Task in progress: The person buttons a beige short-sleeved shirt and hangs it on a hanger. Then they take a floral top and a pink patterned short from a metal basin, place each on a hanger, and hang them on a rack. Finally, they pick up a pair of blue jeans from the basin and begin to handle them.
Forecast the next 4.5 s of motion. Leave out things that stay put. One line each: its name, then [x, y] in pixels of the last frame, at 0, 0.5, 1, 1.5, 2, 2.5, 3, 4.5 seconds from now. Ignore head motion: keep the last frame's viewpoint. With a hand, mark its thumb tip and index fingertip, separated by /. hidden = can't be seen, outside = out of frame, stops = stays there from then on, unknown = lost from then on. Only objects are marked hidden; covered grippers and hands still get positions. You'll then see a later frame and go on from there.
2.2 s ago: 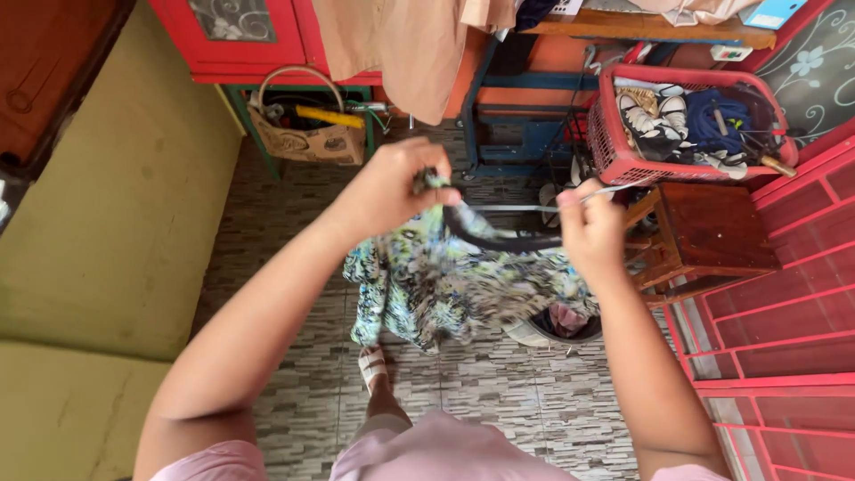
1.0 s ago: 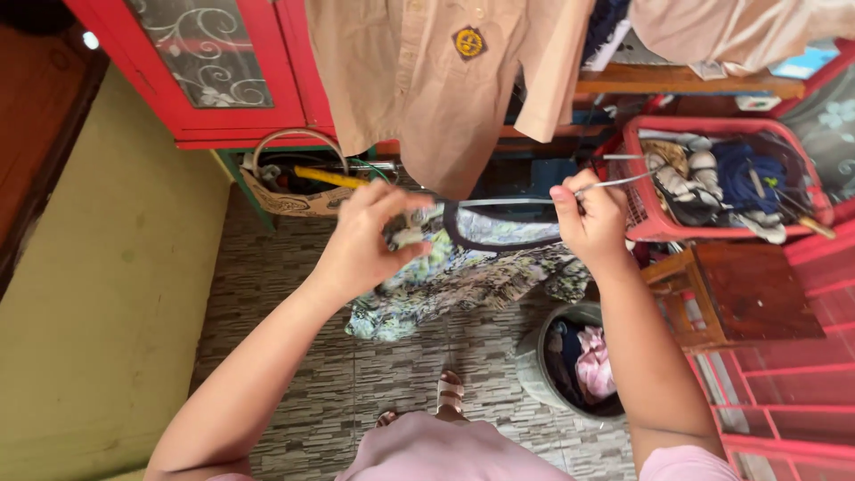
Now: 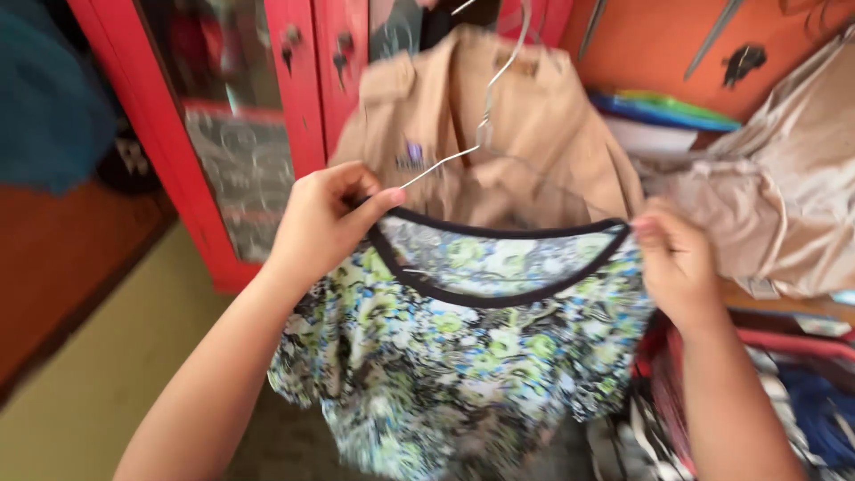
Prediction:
floral top with black neckline: [468, 361] [444, 238] [426, 206] [433, 222] [443, 240] [434, 251] [418, 225] [406, 282]
silver wire hanger: [482, 140] [483, 52] [491, 43] [494, 38] [496, 48] [496, 48] hidden hidden
left hand: [397, 200]/[373, 214] [416, 101]/[397, 113] [423, 96]/[399, 111] [427, 98]/[402, 109] [359, 123]/[346, 117] [301, 139]/[300, 145] [282, 205]/[264, 188] [308, 350]/[305, 365]
right hand: [636, 226]/[632, 240] [587, 148]/[609, 166] [576, 144]/[582, 167] [625, 205]/[630, 199] [694, 209]/[692, 209] [707, 236]/[700, 241] [622, 308]/[632, 299] [516, 391]/[522, 387]

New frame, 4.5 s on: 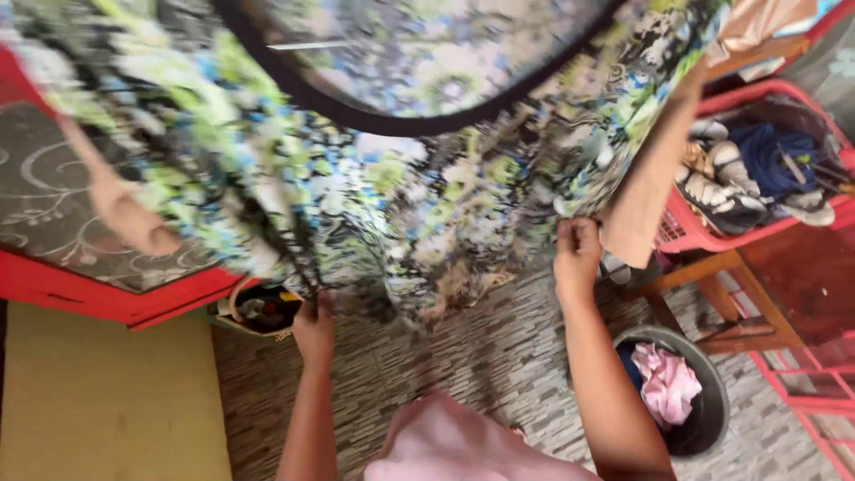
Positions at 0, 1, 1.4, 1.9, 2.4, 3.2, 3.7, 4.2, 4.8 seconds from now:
floral top with black neckline: [407, 180] outside stops
pink patterned shorts: [667, 383] [667, 383] [667, 383] [682, 374] [677, 370] outside outside outside outside
left hand: [321, 295]/[327, 310] [641, 377]/[640, 372] [653, 392]/[646, 397] [626, 387]/[621, 387] [617, 375]/[610, 381] outside outside outside outside
right hand: [560, 228]/[566, 222] [710, 474]/[701, 473] [665, 446]/[663, 446] [660, 409]/[693, 415] [648, 422]/[654, 422] [854, 389]/outside outside outside [647, 384]/[617, 373]

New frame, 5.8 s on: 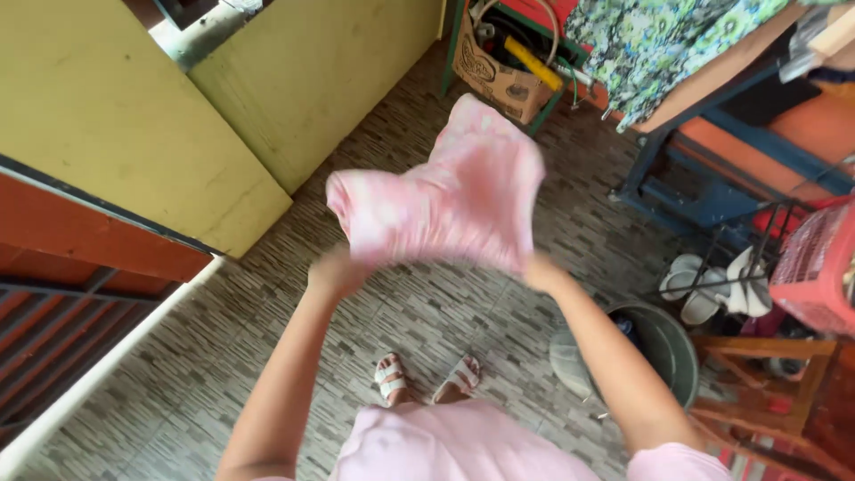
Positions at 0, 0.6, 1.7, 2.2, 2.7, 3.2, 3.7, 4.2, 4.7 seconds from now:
pink patterned shorts: [448, 200] [433, 299] [365, 197] [385, 186] [408, 186] [410, 188] [410, 191] [412, 205] [380, 221]
dark wire hanger: hidden hidden outside outside outside outside outside outside [713, 220]
left hand: [371, 261]/[347, 247] [417, 234]/[415, 234] [364, 176]/[364, 172] [376, 173]/[370, 177] [396, 179]/[397, 182] [399, 183]/[398, 187] [399, 189]/[398, 191] [409, 190]/[405, 189] [448, 187]/[431, 177]
right hand: [524, 254]/[520, 239] [439, 226]/[410, 207] outside outside outside outside outside outside [731, 207]/[724, 214]

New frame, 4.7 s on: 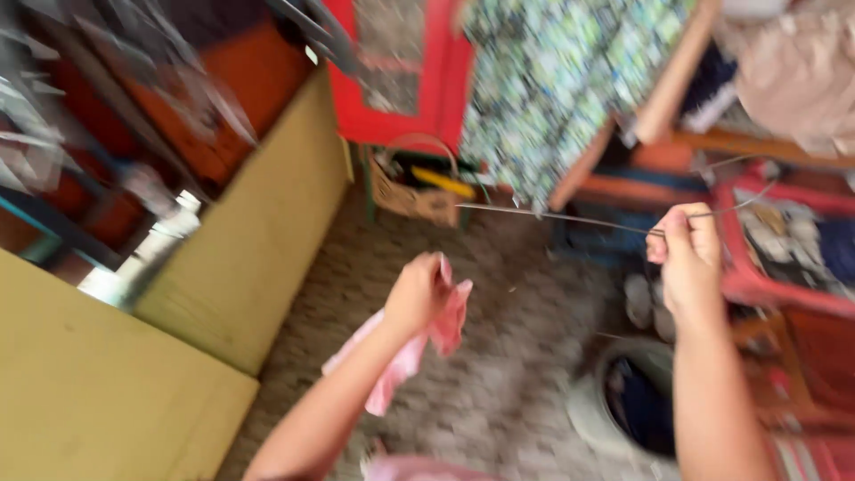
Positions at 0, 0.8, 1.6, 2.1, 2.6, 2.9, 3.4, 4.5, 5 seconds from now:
pink patterned shorts: [414, 341] [664, 416] [672, 439] outside outside outside outside outside outside
dark wire hanger: [675, 227] [817, 448] [722, 347] outside outside outside outside outside outside
left hand: [459, 285]/[441, 283] [662, 381]/[679, 343] [562, 279]/[534, 280] outside outside outside outside [788, 424]/[814, 414] [845, 416]/[850, 407]
right hand: [680, 214]/[680, 220] outside [705, 340]/[712, 336] outside outside outside outside outside outside

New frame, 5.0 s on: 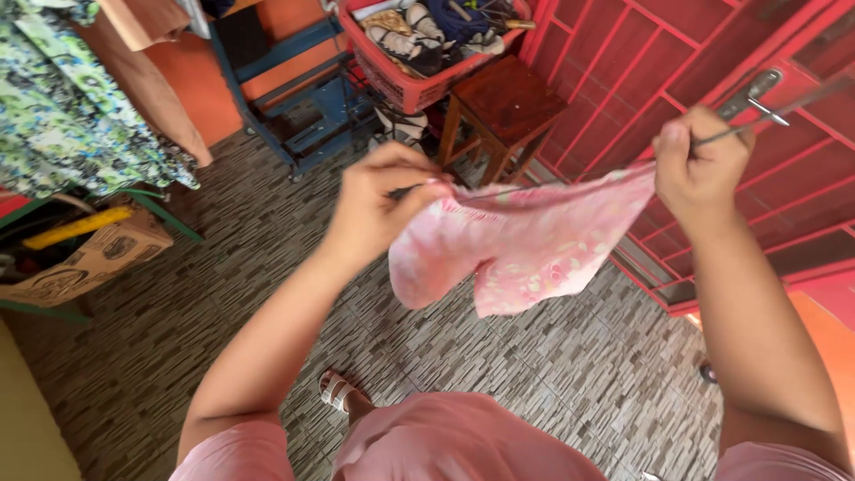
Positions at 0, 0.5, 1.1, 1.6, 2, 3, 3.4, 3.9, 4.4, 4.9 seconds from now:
pink patterned shorts: [514, 240] [393, 229] [170, 245] [91, 203] [46, 180] outside outside outside [67, 57] [268, 128]
dark wire hanger: [695, 142] [520, 74] [277, 27] [178, 17] outside outside outside hidden hidden hidden
left hand: [442, 189]/[441, 178] [348, 220]/[314, 200] [105, 186]/[142, 211] [54, 186]/outside outside outside outside outside [121, 121]/[99, 94] [279, 203]/[281, 189]
right hand: [673, 126]/[675, 155] [513, 62]/[524, 94] [285, 16]/[314, 49] [192, 9]/[230, 40] outside/[151, 21] outside outside outside [279, 130]/[283, 122] [411, 245]/[428, 227]

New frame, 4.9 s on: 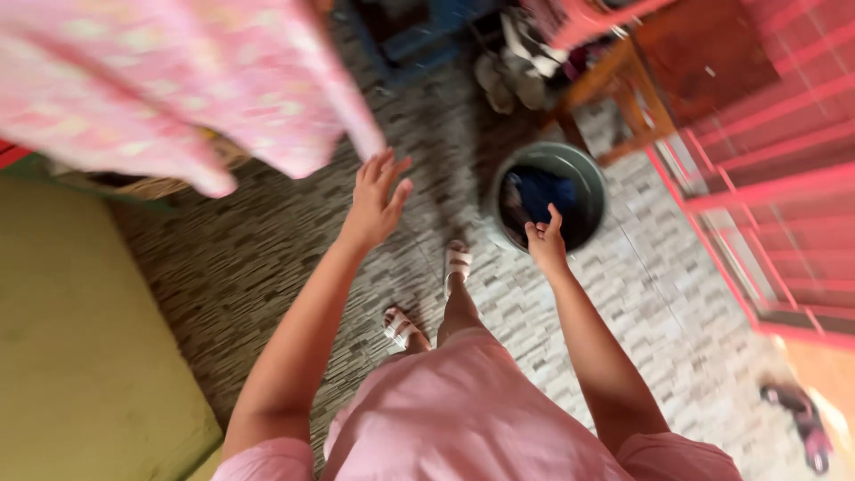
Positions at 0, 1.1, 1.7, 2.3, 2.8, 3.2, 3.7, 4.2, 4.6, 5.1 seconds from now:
blue jeans: [541, 198] [528, 198] [530, 188] [548, 171] [563, 132] [501, 114] [645, 100] [730, 53] [809, 29] [746, 89]
left hand: [410, 185]/[410, 162] [509, 238]/[508, 237] [502, 226]/[494, 236] [500, 220]/[502, 215] [540, 132]/[521, 148] [492, 90]/[476, 107] [708, 47]/[667, 51] [662, 127]/[678, 58] [728, 96]/[741, 62] [746, 102]/[737, 89]
right hand: [527, 224]/[550, 203] [538, 246]/[538, 240] [541, 237]/[541, 239] [555, 232]/[546, 221] [601, 201]/[600, 185] [663, 181]/[661, 175] [651, 105]/[670, 78] [810, 7]/outside outside outside

